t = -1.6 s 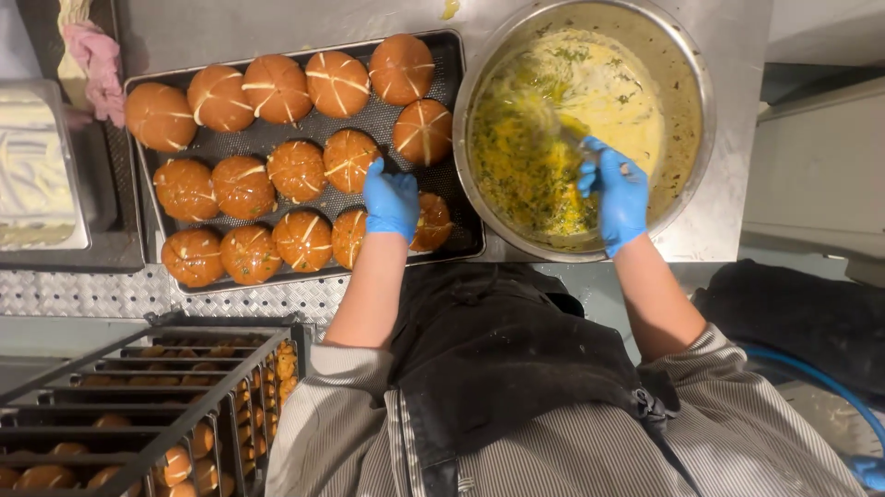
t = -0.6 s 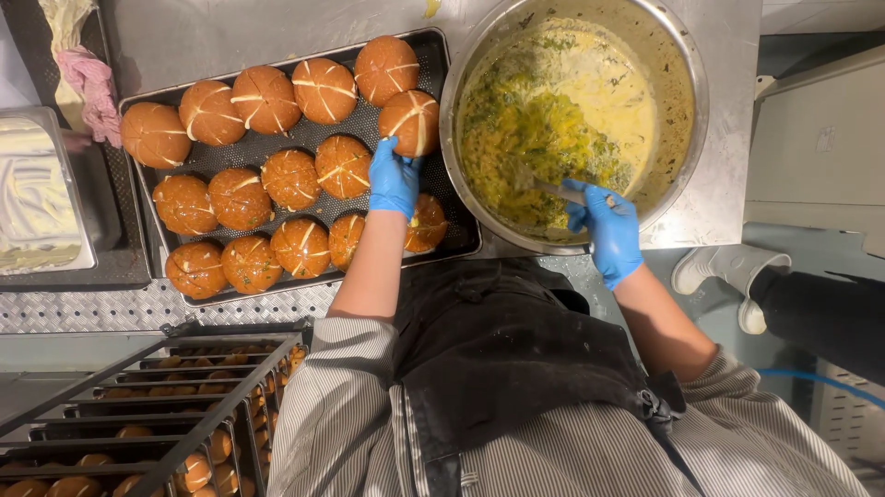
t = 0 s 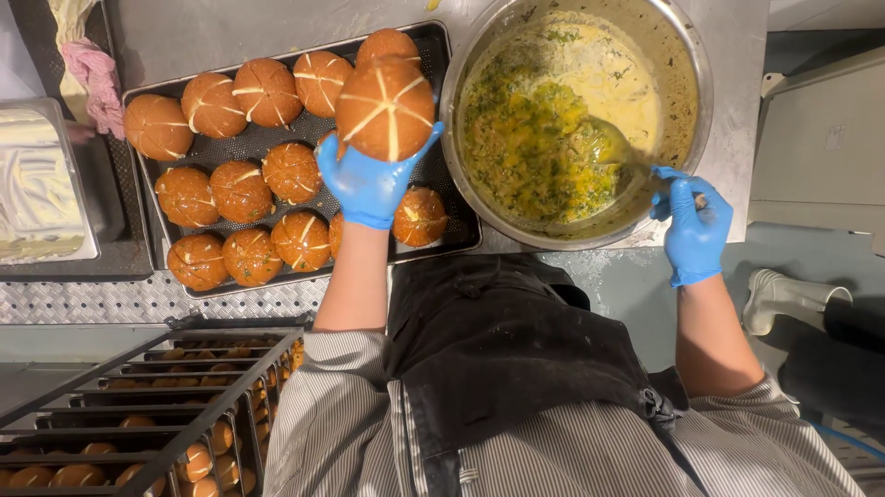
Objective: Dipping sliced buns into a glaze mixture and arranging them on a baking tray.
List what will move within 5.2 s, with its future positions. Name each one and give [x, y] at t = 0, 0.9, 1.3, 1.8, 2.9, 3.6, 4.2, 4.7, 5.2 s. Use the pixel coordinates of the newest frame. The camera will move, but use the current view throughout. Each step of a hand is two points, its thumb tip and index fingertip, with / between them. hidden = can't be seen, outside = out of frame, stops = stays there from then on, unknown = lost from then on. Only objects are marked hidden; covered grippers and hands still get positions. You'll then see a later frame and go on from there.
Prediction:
large metal spoon: [633, 159] [654, 170] [651, 169] [650, 164] [645, 163] [556, 168] [647, 219] [604, 189] [639, 122]
scored cream-filled bun: [384, 110] [529, 162] [524, 164] [507, 164] [418, 130] [421, 146] stops
scored cream-filled bun: [158, 127] [158, 127] [158, 127] [158, 127] [158, 127] [161, 139] [173, 142] [174, 133] [125, 133]
left hand: [331, 132]/[376, 84] [527, 187]/[543, 139] [529, 195]/[532, 138] [519, 194]/[502, 134] [393, 140]/[409, 124] [148, 142]/[137, 142] [141, 142]/[142, 139] [142, 132]/[162, 114] [85, 166]/[101, 121]
right hand: [679, 181]/[663, 178] [706, 185]/[688, 183] [706, 184]/[689, 181] [701, 175]/[685, 174] [701, 171]/[683, 168] [592, 192]/[581, 180] [680, 239]/[667, 232] [643, 193]/[629, 188] [670, 146]/[657, 136]

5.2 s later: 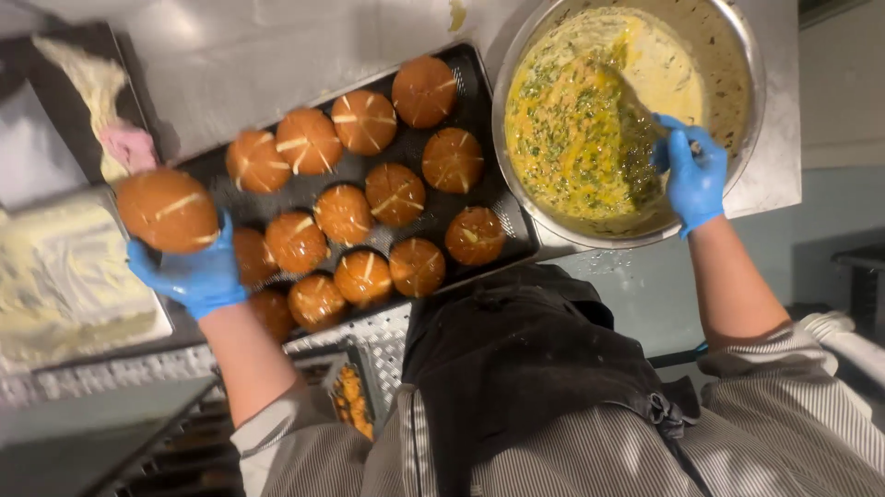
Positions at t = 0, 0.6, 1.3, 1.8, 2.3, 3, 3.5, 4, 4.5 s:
large metal spoon: [639, 113] [660, 122] [662, 135] [647, 131] [635, 110] [652, 106] [683, 126] [683, 127] [681, 135]
scored cream-filled bun: [167, 210] [407, 181] [527, 150] [510, 167] [516, 170] [536, 144] [395, 174] [216, 198] [238, 183]
left hand: [137, 244]/[146, 202] [360, 202]/[392, 146] [530, 177]/[525, 122] [510, 174]/[505, 135] [522, 192]/[511, 150] [528, 144]/[532, 136] [350, 182]/[373, 152] [184, 210]/[199, 190] [228, 203]/[222, 185]
right hand: [675, 131]/[660, 123] [727, 133]/[702, 133] [729, 137]/[705, 136] [712, 128]/[691, 128] [707, 103]/[686, 107] [729, 91]/[712, 96] [746, 117]/[728, 113] [756, 124]/[739, 112] [759, 136]/[735, 124]

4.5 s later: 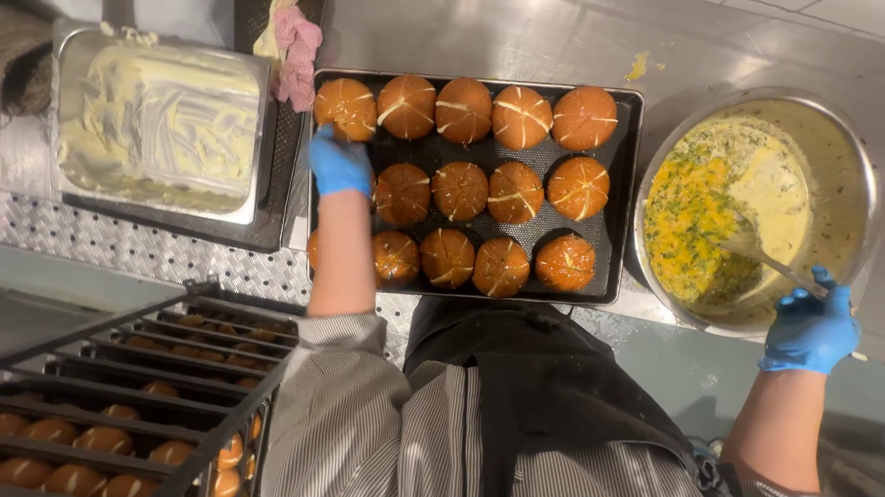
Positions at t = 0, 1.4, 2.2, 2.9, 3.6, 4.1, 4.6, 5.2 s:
large metal spoon: [772, 262] [793, 255] [832, 254] [833, 266] [787, 251] [792, 262] [803, 267] [790, 252]
scored cream-filled bun: [407, 106] [443, 133] [727, 235] [692, 241] [672, 228] [436, 137] [438, 116] [433, 132]
left hand: [335, 124]/[337, 106] [441, 161]/[439, 123] [755, 255]/[746, 202] [691, 266]/[709, 226] [652, 222]/[674, 209] [420, 147]/[425, 123] [425, 111]/[427, 96] [445, 142]/[450, 136]
right hand: [844, 292]/[826, 274] [839, 289]/[816, 283] outside/[870, 276] outside/[874, 285] [840, 278]/[815, 272] [840, 272]/[819, 269] [852, 278]/[828, 275] [835, 268]/[811, 262]

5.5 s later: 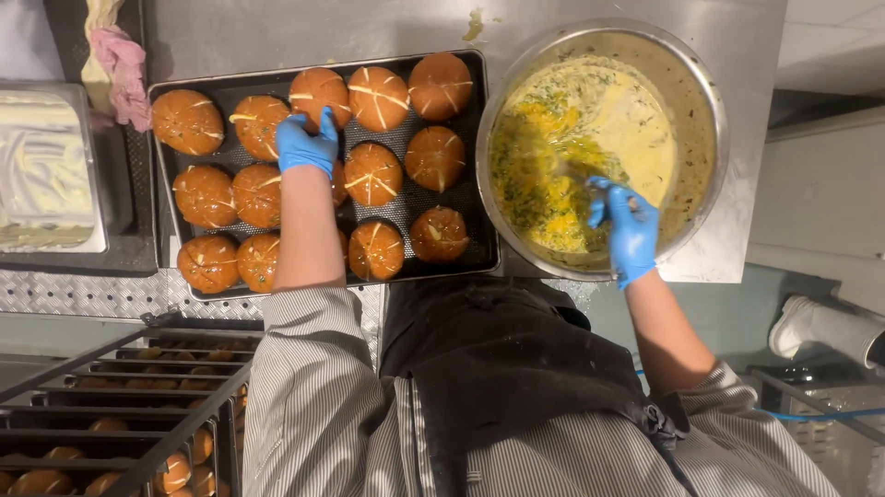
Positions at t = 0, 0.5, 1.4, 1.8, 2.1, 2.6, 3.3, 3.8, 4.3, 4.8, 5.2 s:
large metal spoon: [584, 177] [609, 182] [642, 205] [665, 202] [673, 201] [673, 206] [672, 202] [686, 198] [671, 205] [671, 209] [663, 208]
scored cream-filled bun: [319, 98] [304, 86] [455, 131] [552, 152] [561, 186] [551, 198] [535, 200] [479, 182] [316, 119] [318, 106] [321, 112]
left hand: [302, 112]/[308, 103] [286, 94]/[290, 89] [368, 156]/[403, 100] [496, 139]/[522, 114] [546, 210]/[555, 171] [536, 219]/[544, 175] [531, 227]/[519, 175] [444, 185]/[456, 159] [292, 128]/[305, 103] [295, 113]/[310, 101] [348, 115]/[356, 110]
right hand: [614, 188]/[597, 190] [639, 213]/[629, 202] [699, 219]/[680, 218] [723, 220]/[708, 215] [722, 219]/[707, 215] [725, 220]/[710, 217] [730, 216]/[716, 210] [742, 211]/[727, 207] [724, 215]/[708, 212] [722, 222]/[708, 216] [716, 217]/[702, 213]

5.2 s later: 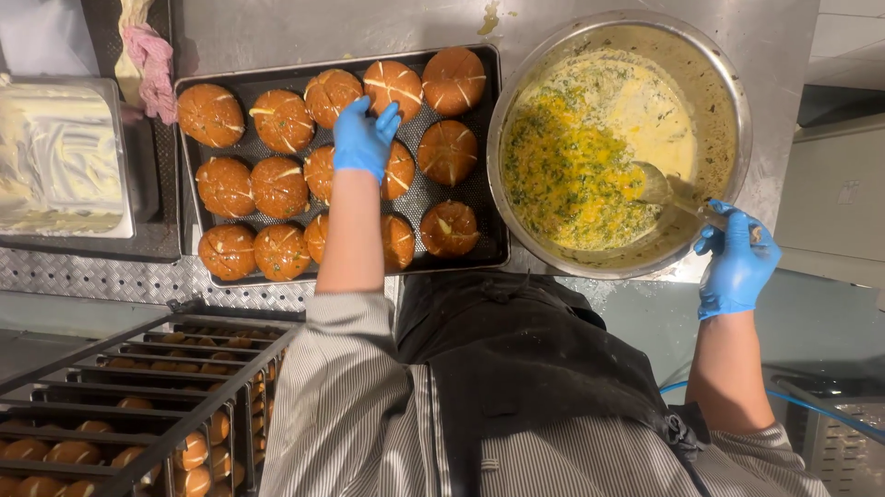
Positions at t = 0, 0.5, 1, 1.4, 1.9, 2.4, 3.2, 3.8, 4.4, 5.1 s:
large metal spoon: [680, 202] [609, 187] [654, 179] [599, 192] [677, 192] [686, 205] [689, 200] [690, 203] [689, 202] [679, 203]
scored cream-filled bun: [393, 90] [393, 76] [411, 82] [491, 109] [610, 149] [581, 179] [573, 161] [415, 86] [400, 90] [395, 86]
scored cream-filled bun: [454, 80] [454, 80] [454, 80] [454, 80] [454, 80] [454, 80] [454, 80] [454, 80] [454, 80] [473, 67]
left hand: [363, 103]/[371, 99] [390, 76]/[393, 81] [367, 105]/[375, 83] [403, 135]/[440, 96] [578, 171]/[585, 115] [548, 208]/[572, 166] [557, 194]/[540, 139] [377, 88]/[394, 68] [390, 103]/[393, 90] [459, 73]/[463, 73]
right hand: [737, 213]/[722, 208] [646, 206]/[628, 204] [687, 206]/[672, 197] [630, 211]/[610, 202] [726, 214]/[704, 210] [737, 222]/[717, 219] [744, 216]/[726, 212] [753, 219]/[737, 213] [749, 223]/[732, 218] [731, 218]/[714, 216]

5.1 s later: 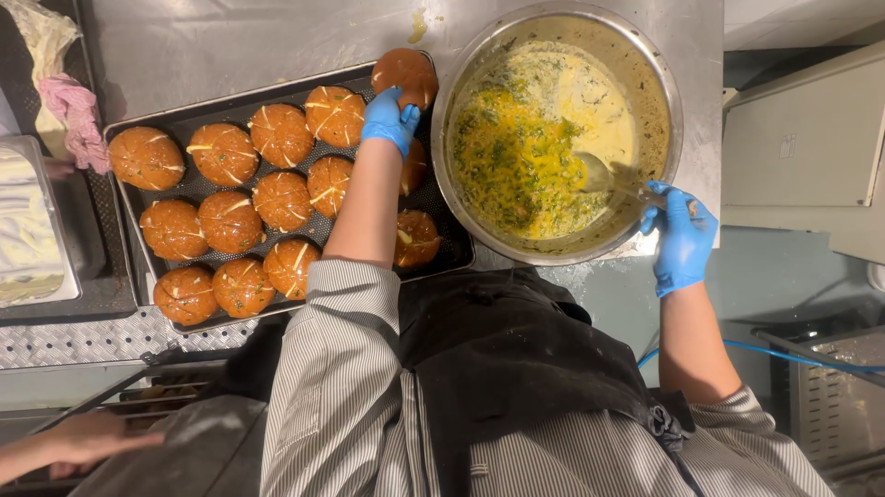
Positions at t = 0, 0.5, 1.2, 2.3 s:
large metal spoon: [622, 185] [530, 187] [605, 188] [650, 197]
scored cream-filled bun: [404, 80] [386, 65] [387, 101] [546, 152]
left hand: [396, 86]/[400, 85] [370, 79]/[371, 82] [327, 129]/[368, 90] [518, 181]/[545, 135]
right hand: [672, 193]/[657, 192] [567, 188]/[547, 187] [632, 207]/[620, 202] [699, 222]/[678, 219]

